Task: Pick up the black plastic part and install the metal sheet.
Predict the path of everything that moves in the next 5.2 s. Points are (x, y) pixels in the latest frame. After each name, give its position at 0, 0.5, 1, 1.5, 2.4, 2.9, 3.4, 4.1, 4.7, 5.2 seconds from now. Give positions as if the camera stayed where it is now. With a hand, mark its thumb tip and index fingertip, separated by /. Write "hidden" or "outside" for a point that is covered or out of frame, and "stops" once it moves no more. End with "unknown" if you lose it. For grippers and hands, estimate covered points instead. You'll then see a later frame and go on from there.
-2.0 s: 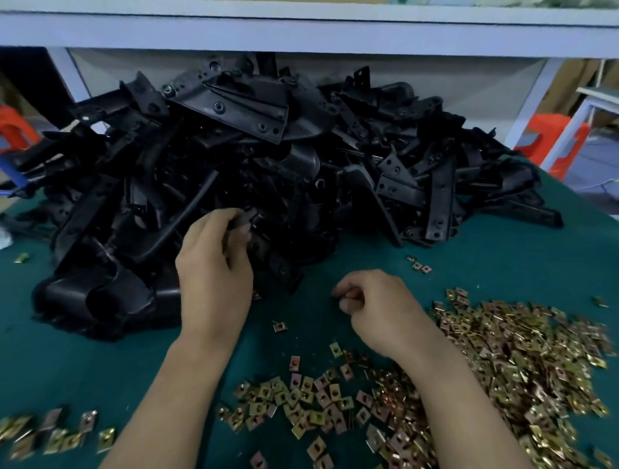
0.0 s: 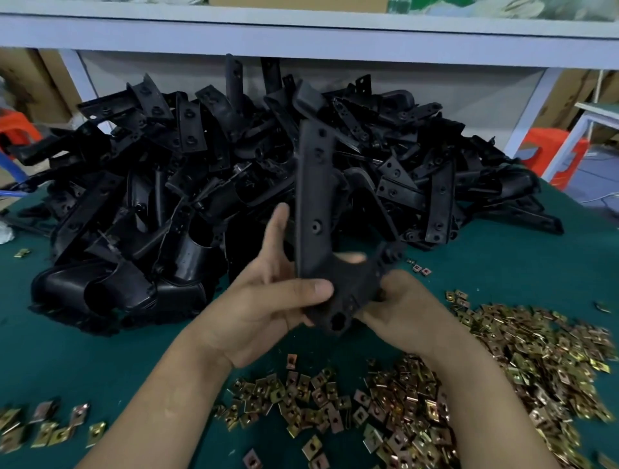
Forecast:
black plastic bracket: (329, 261) (274, 245) (283, 255) (288, 256) (287, 256) (283, 255) (286, 258) (287, 259) (276, 254) (266, 247)
brass metal clip: hidden hidden hidden hidden (338, 252) (338, 248) (341, 241) (336, 249) (318, 241) (305, 224)
brass metal clip: hidden hidden hidden hidden hidden (351, 273) (355, 266) (353, 274) (336, 267) (323, 262)
left hand: (324, 291)/(301, 200) (291, 239)/(274, 240) (312, 255)/(287, 246) (318, 257)/(290, 250) (316, 254)/(288, 251) (311, 251)/(285, 250) (312, 256)/(286, 259) (320, 261)/(288, 263) (309, 252)/(274, 262) (289, 237)/(265, 250)
right hand: (344, 305)/(347, 312) (331, 302)/(323, 286) (343, 273)/(341, 249) (340, 265)/(336, 248) (346, 259)/(333, 242) (347, 256)/(331, 237) (351, 249)/(338, 234) (346, 255)/(334, 240) (330, 268)/(319, 234) (332, 268)/(322, 242)

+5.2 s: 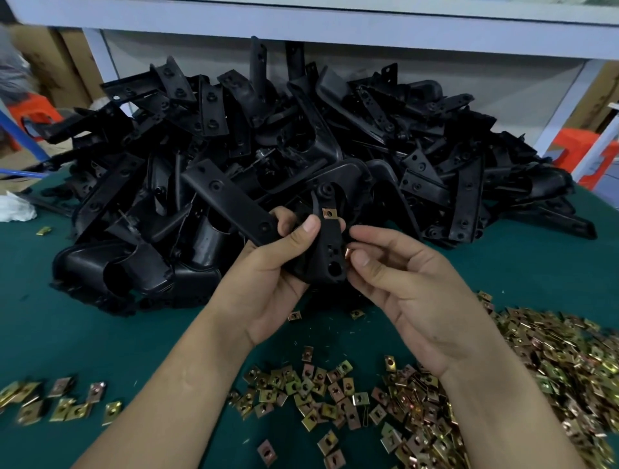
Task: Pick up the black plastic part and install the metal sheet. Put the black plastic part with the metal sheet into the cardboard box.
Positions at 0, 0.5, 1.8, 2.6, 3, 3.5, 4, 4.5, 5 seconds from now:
black plastic bracket: (288, 235) (280, 234) (285, 235) (291, 242) (288, 241) (330, 233) (603, 357) outside hidden
brass metal clip: (330, 213) (320, 207) (325, 209) (338, 224) (332, 219) (392, 202) outside hidden hidden
left hand: (313, 225)/(287, 238) (305, 220)/(280, 231) (311, 226)/(282, 240) (324, 237)/(289, 245) (321, 233)/(283, 246) (344, 223)/(325, 195) (532, 305)/(466, 243) unknown
right hand: (357, 259)/(347, 233) (356, 251)/(343, 241) (352, 252)/(336, 237) (340, 261)/(341, 236) (322, 260)/(344, 213) (382, 231)/(389, 191) outside outside outside

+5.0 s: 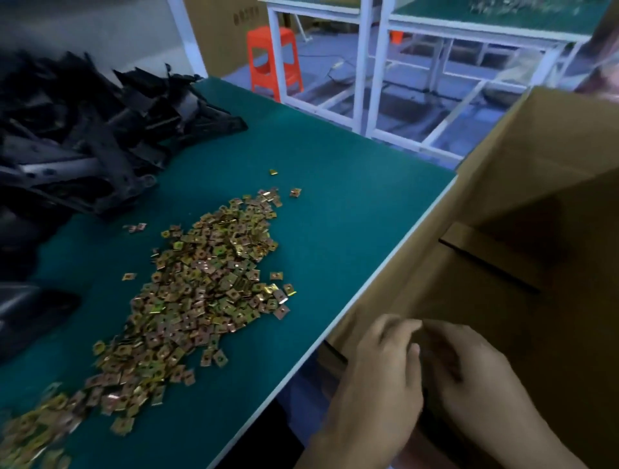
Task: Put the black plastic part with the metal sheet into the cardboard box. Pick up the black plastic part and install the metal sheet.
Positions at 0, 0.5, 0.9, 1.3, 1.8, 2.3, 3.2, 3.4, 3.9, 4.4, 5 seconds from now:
left hand: (415, 335)/(426, 311) (48, 277)/(17, 235) (4, 320)/outside outside outside outside outside outside outside outside outside
right hand: (425, 356)/(411, 323) (94, 286)/(82, 242) (109, 297)/(96, 280) (105, 284)/(90, 282) (109, 283)/(88, 293) (40, 269)/(18, 269) outside outside outside outside outside

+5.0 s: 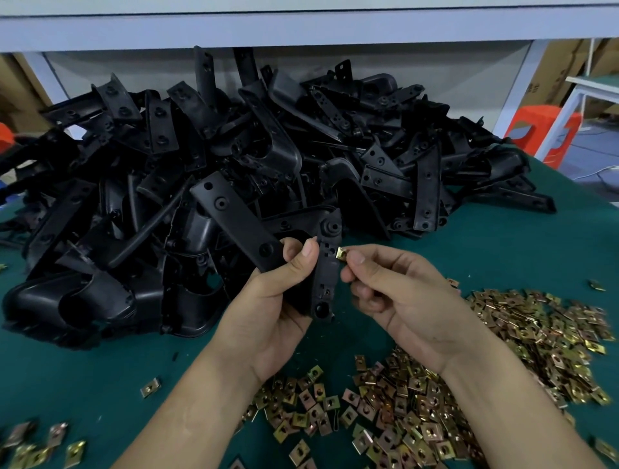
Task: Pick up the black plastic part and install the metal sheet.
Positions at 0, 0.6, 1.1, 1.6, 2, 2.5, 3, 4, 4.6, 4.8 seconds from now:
black plastic bracket: (283, 251) (290, 256) (271, 247) (268, 246) (265, 245) (269, 246) (280, 246) (341, 248) hidden hidden
brass metal clip: (342, 254) (337, 262) (318, 233) (315, 225) (313, 222) (317, 225) (329, 236) (416, 233) hidden hidden
brass metal clip: hidden hidden (359, 272) (350, 267) (342, 262) (337, 261) (338, 274) hidden hidden hidden
left hand: (317, 246)/(308, 246) (326, 257)/(300, 271) (314, 257)/(286, 251) (314, 259)/(289, 246) (316, 263)/(291, 246) (318, 262)/(293, 249) (323, 272)/(299, 254) (394, 259)/(384, 261) outside outside
right hand: (349, 261)/(340, 262) (343, 273)/(331, 274) (357, 284)/(359, 234) (353, 263)/(345, 246) (347, 267)/(333, 256) (345, 266)/(331, 243) (345, 278)/(333, 256) (402, 272)/(410, 233) unknown

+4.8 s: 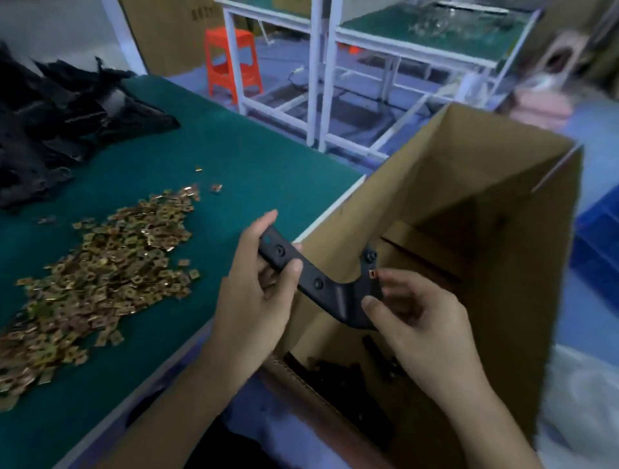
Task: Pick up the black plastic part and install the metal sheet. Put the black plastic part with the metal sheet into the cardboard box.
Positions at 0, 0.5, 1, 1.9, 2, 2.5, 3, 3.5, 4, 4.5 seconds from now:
brass metal clip: hidden hidden hidden hidden hidden (3, 261) hidden hidden hidden outside
left hand: (294, 258)/(278, 212) (325, 295)/(337, 280) outside outside outside outside outside outside outside outside
right hand: (363, 300)/(371, 274) (387, 336)/(378, 329) (86, 284)/(76, 170) (36, 280)/(16, 288) (31, 277)/(13, 283) (4, 256)/outside outside outside outside outside

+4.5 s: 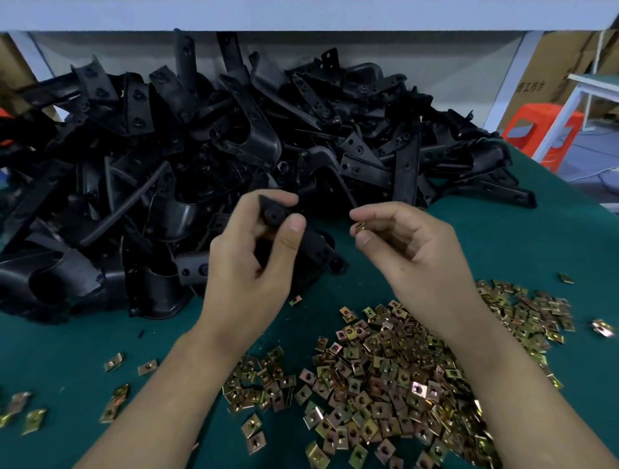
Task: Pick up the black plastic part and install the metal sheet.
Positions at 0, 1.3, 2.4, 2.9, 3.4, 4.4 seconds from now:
black plastic bracket: (280, 247) (282, 252) (298, 264) (297, 256) (292, 257) (278, 244)
brass metal clip: (360, 227) (347, 236) (338, 251) (338, 243) (324, 237) (296, 224)
left hand: (295, 215)/(294, 201) (321, 241)/(318, 193) (318, 257)/(323, 200) (322, 248)/(328, 223) (321, 243)/(327, 222) (321, 236)/(295, 211)
right hand: (358, 238)/(349, 218) (350, 238)/(337, 237) (342, 255)/(335, 241) (347, 252)/(335, 233) (332, 249)/(327, 231) (358, 240)/(348, 227)

